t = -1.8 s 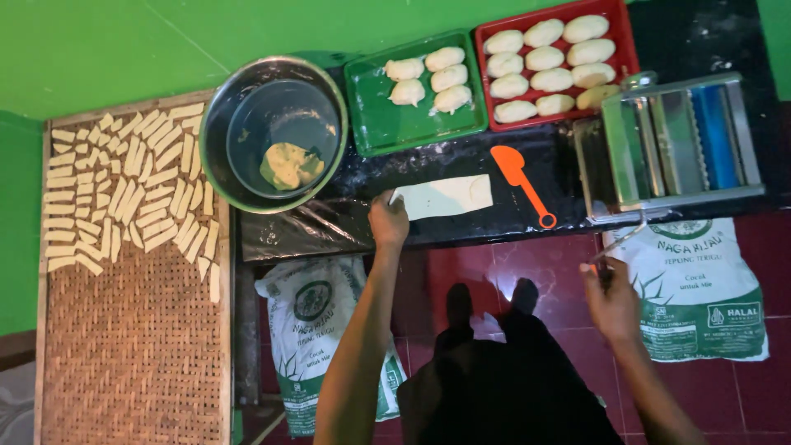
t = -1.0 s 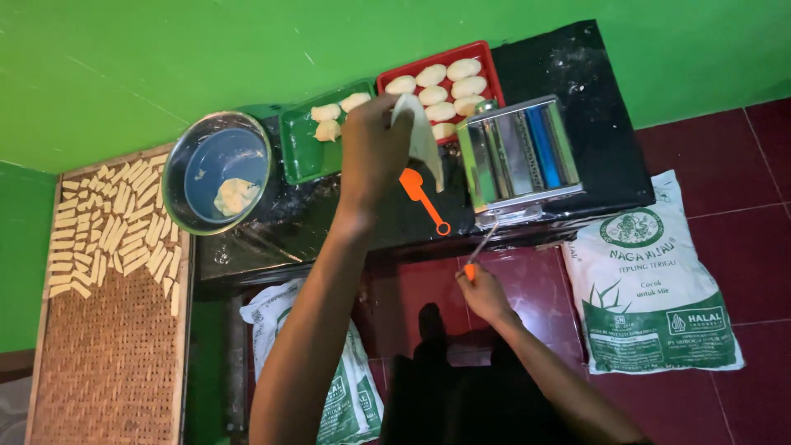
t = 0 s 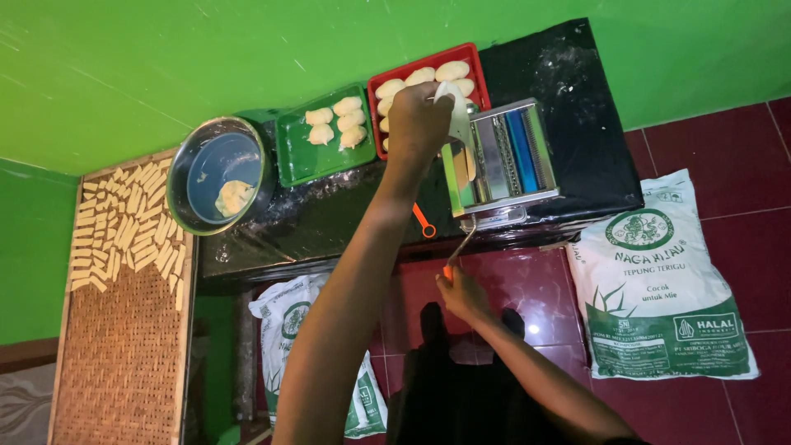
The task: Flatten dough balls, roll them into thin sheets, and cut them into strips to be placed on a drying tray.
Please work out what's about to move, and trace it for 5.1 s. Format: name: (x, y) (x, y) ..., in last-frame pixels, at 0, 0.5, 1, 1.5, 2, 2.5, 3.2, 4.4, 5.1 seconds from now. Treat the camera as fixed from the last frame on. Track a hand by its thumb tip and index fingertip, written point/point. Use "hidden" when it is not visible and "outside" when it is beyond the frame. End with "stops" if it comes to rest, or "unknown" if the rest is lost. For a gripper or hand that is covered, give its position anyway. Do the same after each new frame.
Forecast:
flat dough sheet: (459, 117) (460, 116) (464, 115) (469, 121) (460, 112) (460, 113) (463, 111) (444, 130) (430, 143)
left hand: (445, 98)/(448, 93) (447, 97)/(450, 92) (450, 96)/(457, 96) (449, 93)/(454, 86) (447, 92)/(450, 85) (444, 91)/(451, 87) (449, 93)/(455, 88) (421, 106)/(427, 108) (399, 117)/(409, 119)
right hand: (440, 279)/(449, 279) (433, 278)/(439, 276) (425, 279)/(433, 283) stops

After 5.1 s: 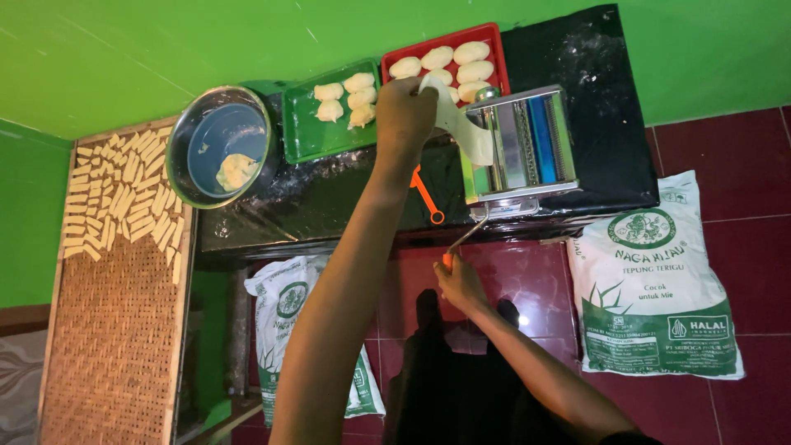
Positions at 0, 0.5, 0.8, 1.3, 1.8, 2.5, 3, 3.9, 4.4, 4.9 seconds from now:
flat dough sheet: (459, 124) (458, 123) (463, 113) (475, 108) (472, 112) (473, 124) (476, 122) (486, 117) (485, 124) (484, 131)
pasta machine crank with orange grip: (447, 257) (438, 257) (450, 255) (513, 256) (528, 250) (448, 255) (448, 251) (533, 248) (498, 253) (437, 255)
left hand: (429, 94)/(438, 97) (429, 94)/(434, 104) (445, 89)/(451, 88) (462, 87)/(470, 88) (463, 90)/(468, 91) (460, 94)/(465, 96) (467, 95)/(471, 99) (487, 91)/(491, 100) (485, 96)/(489, 103) (482, 109)/(485, 110)
right hand: (437, 267)/(442, 270) (425, 266)/(429, 271) (436, 264)/(439, 272) (503, 262)/(511, 269) (524, 259)/(535, 253) (439, 261)/(442, 263) (437, 259)/(445, 271) (528, 256)/(531, 255) (491, 258)/(492, 261) (425, 262)/(430, 268)

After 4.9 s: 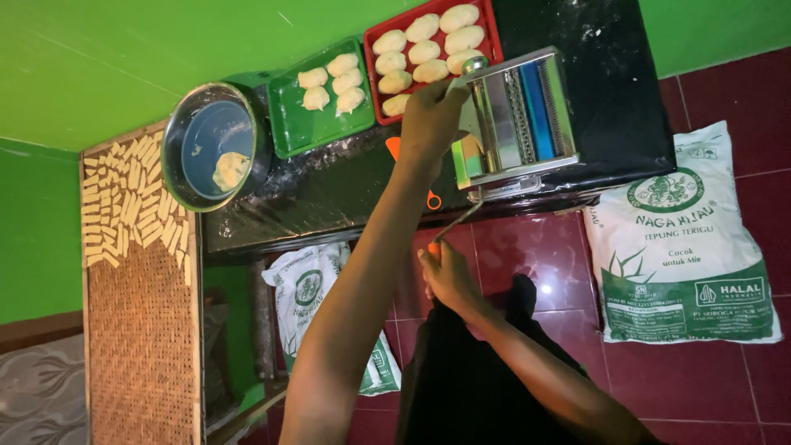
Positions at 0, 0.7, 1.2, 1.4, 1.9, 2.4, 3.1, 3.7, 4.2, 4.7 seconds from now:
flat dough sheet: (468, 115) (472, 122) (472, 127) (473, 126) (471, 132) (472, 134) hidden hidden hidden hidden
pasta machine crank with orange grip: (435, 247) (560, 232) (465, 243) (442, 246) (537, 233) (501, 232) (458, 238) (565, 215) (495, 227) (439, 240)
left hand: (463, 91)/(470, 90) (463, 108)/(464, 101) (457, 113)/(452, 107) (459, 113)/(456, 107) (458, 121)/(457, 112) (465, 125)/(462, 116) (470, 129)/(465, 116) (465, 120)/(467, 128) (460, 113)/(467, 126) (448, 101)/(477, 114)
right hand: (423, 256)/(428, 262) (539, 241)/(547, 241) (451, 249)/(460, 249) (423, 256)/(432, 266) (508, 246)/(519, 228) (483, 242)/(494, 238) (437, 253)/(447, 266) (538, 236)/(547, 237) (481, 242)/(489, 248) (429, 261)/(438, 260)

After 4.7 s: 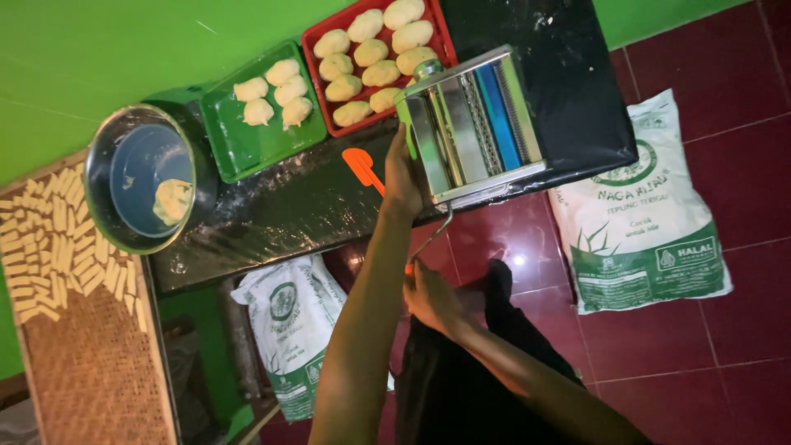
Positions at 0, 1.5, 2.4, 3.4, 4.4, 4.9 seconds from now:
flat dough sheet: hidden (432, 159) (303, 184) (239, 227) (311, 208) (296, 209)
pasta machine crank with orange grip: (409, 267) (551, 255) (538, 257) stops
left hand: (400, 119)/(433, 127) (413, 152)/(410, 143) (264, 184)/(276, 158) (127, 250)/(141, 227) (252, 223)/(251, 211) (244, 234)/(233, 221)
right hand: (402, 282)/(411, 277) (519, 263)/(515, 274) (506, 254)/(526, 245) (275, 232)/(283, 227) (336, 186)/(350, 185) (326, 188)/(321, 173)

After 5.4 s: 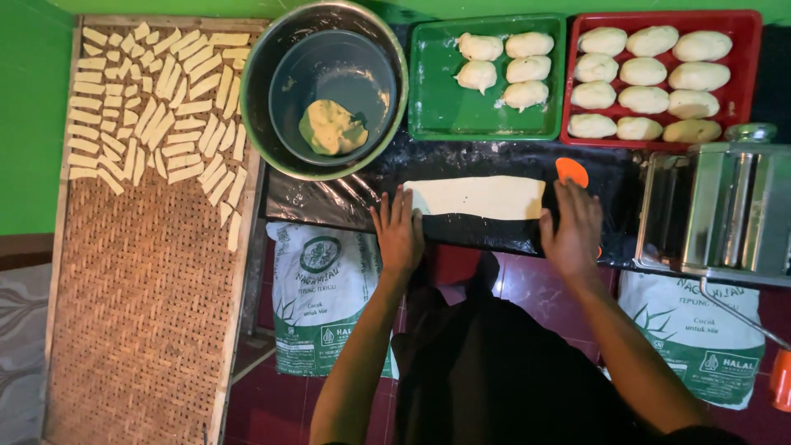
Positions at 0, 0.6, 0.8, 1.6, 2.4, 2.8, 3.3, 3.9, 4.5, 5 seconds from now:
orange plastic spatula: (573, 177) (599, 201) (565, 204) (418, 202) (414, 200) (414, 226) (436, 209) (421, 193) (426, 223) (446, 211)
left hand: (419, 215)/(410, 191) (436, 233)/(421, 206) (428, 237)/(417, 211) (403, 220)/(397, 203) (404, 217)/(403, 202) (403, 217)/(400, 197) (408, 218)/(402, 193) (408, 217)/(405, 195) (406, 219)/(402, 193) (426, 222)/(413, 193)
right hand: (543, 213)/(554, 181) (593, 221)/(605, 204) (559, 225)/(566, 218) (418, 231)/(418, 197) (412, 231)/(416, 197) (411, 254)/(415, 223) (430, 234)/(436, 205) (417, 217)/(423, 190) (423, 246)/(429, 221) (441, 235)/(449, 209)

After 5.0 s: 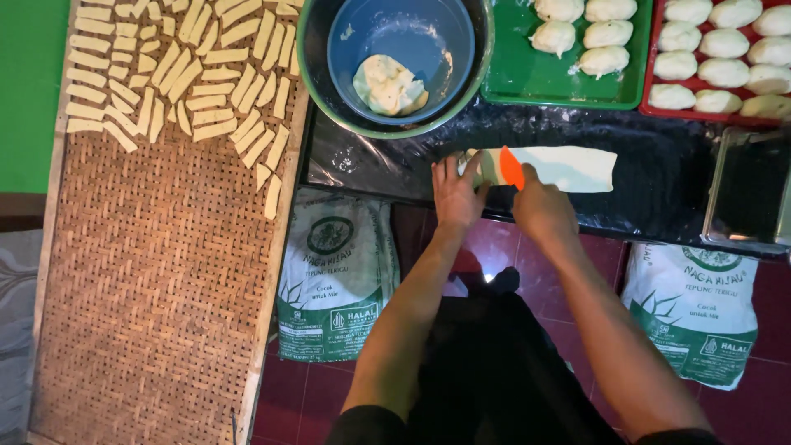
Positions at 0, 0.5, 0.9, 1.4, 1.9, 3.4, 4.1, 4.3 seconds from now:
orange plastic spatula: (514, 174) (502, 154) (499, 153) (504, 178) (518, 186) (522, 208) (519, 153) (517, 151)
left hand: (489, 185)/(481, 153) (489, 184)/(483, 155) (487, 184)/(484, 154) (488, 181)/(484, 151) (492, 184)/(486, 152) (493, 185)/(491, 159) (502, 184)/(499, 156) (504, 184)/(499, 155)
right hand: (525, 195)/(529, 170) (514, 170)/(515, 150) (513, 171)/(514, 150) (520, 201)/(518, 175) (531, 203)/(528, 183) (536, 221)/(531, 205) (531, 169)/(531, 148) (532, 168)/(530, 148)

